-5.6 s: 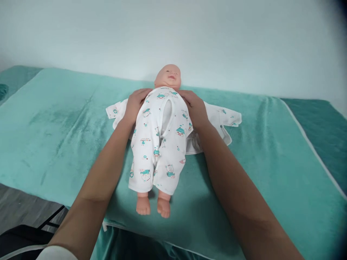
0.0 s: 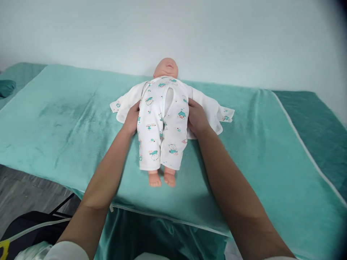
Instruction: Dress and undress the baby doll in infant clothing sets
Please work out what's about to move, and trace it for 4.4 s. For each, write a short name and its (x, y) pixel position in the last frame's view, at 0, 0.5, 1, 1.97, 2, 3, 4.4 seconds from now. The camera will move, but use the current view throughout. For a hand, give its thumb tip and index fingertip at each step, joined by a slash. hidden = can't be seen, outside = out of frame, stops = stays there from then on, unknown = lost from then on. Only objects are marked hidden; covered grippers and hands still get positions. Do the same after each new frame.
white printed baby pants: (163, 123) (163, 152) (162, 185) (167, 155) (169, 156) (169, 195) (163, 130)
left hand: (150, 106)/(151, 102) (144, 174)/(146, 161) (146, 179)/(146, 176) (163, 179)/(169, 170) (163, 179)/(169, 169) (158, 184)/(161, 186) (158, 81)/(155, 84)
right hand: (180, 103)/(177, 99) (166, 180)/(164, 170) (152, 177)/(150, 172) (174, 173)/(173, 174) (174, 175)/(173, 177) (188, 192)/(188, 195) (173, 81)/(176, 82)

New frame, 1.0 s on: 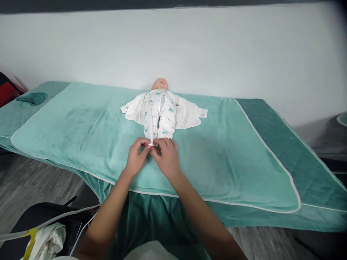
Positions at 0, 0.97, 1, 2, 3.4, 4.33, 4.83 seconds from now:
left hand: (151, 145)/(150, 145) (161, 149)/(165, 143) (161, 149)/(165, 143) (158, 147)/(160, 148) (156, 92)/(154, 94) (146, 131)/(149, 126) unknown
right hand: (154, 147)/(153, 145) (169, 148)/(168, 149) (169, 149)/(168, 150) (177, 152)/(177, 154) (167, 92)/(168, 93) (168, 132)/(166, 127) (165, 127)/(164, 125)

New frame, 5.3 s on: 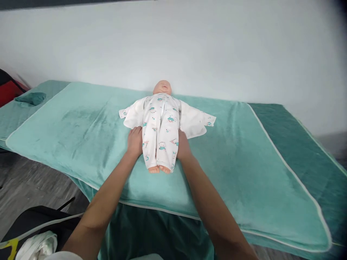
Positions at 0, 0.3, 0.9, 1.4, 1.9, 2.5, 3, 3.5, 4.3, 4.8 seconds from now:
white printed baby shirt: (185, 118) (184, 120) (183, 120) (168, 116) (161, 117) (162, 113) (163, 116) stops
left hand: (145, 135)/(145, 136) (142, 136)/(143, 141) (137, 135)/(141, 136) (134, 134)/(138, 134) (131, 123)/(125, 121) (165, 123)/(167, 121) (158, 95)/(160, 97) (160, 95)/(161, 96) (162, 93)/(163, 93) (163, 93)/(163, 95)

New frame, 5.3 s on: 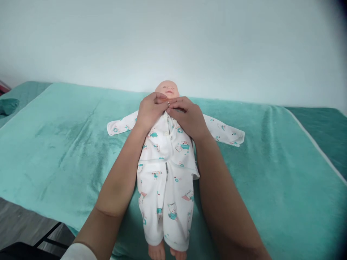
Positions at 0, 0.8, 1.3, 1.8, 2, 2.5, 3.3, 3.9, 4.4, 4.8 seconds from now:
left hand: (166, 106)/(167, 100) (162, 107)/(168, 105) (161, 118)/(164, 119) (164, 119)/(163, 121) (163, 114)/(162, 117) (168, 117)/(168, 119) (168, 119)/(165, 116) (168, 124)/(164, 115) (165, 126)/(166, 117) (163, 125)/(166, 123)
right hand: (168, 111)/(167, 111) (172, 112)/(173, 109) (164, 128)/(171, 124) (178, 121)/(179, 122) (177, 119)/(178, 120) (174, 121)/(172, 120) (169, 125)/(170, 122) (167, 131)/(167, 125) (166, 132)/(167, 119) (171, 138)/(169, 125)

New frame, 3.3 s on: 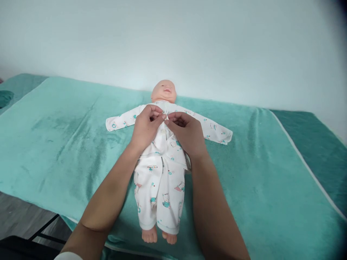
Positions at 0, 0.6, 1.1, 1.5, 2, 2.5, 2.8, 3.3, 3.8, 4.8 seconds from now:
left hand: (165, 116)/(162, 113) (164, 120)/(161, 112) (162, 122)/(164, 114) (160, 121)/(163, 120) (166, 136)/(163, 136) (168, 134)/(162, 135) (167, 132)/(164, 133) (166, 133)/(162, 134) (162, 133)/(162, 135) (158, 141)/(155, 140)
right hand: (165, 121)/(166, 119) (164, 127)/(164, 121) (163, 128)/(164, 115) (167, 133)/(166, 121) (174, 136)/(182, 143) (165, 129)/(175, 142) (163, 128)/(173, 143) (166, 134)/(169, 141) (164, 143)/(167, 140) (165, 136)/(172, 134)

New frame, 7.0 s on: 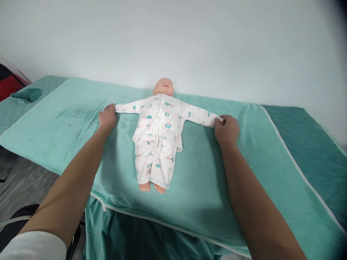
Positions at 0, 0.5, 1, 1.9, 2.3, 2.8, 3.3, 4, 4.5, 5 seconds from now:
left hand: (112, 112)/(114, 104) (123, 131)/(123, 125) (133, 155)/(137, 152) (134, 186)/(133, 180) (139, 187)/(139, 180) (154, 187)/(154, 181) (149, 184)/(151, 186) (146, 189)/(147, 188) (139, 183)/(139, 178) (135, 178)/(136, 174)
right hand: (217, 120)/(219, 118) (175, 142)/(178, 143) (169, 174)/(171, 167) (147, 192)/(147, 188) (159, 185)/(163, 187) (165, 193)/(171, 193) (163, 192)/(167, 193) (164, 189)/(168, 193) (164, 190)/(168, 185) (165, 180)/(169, 172)

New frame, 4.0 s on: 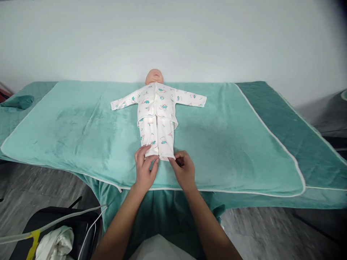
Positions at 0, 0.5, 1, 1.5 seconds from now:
left hand: (155, 160)/(157, 157) (149, 156)/(149, 152) (145, 154)/(145, 150) (146, 159)/(144, 156)
right hand: (170, 157)/(174, 160) (170, 158)/(173, 154) (170, 151)/(171, 144) (169, 157)/(171, 153)

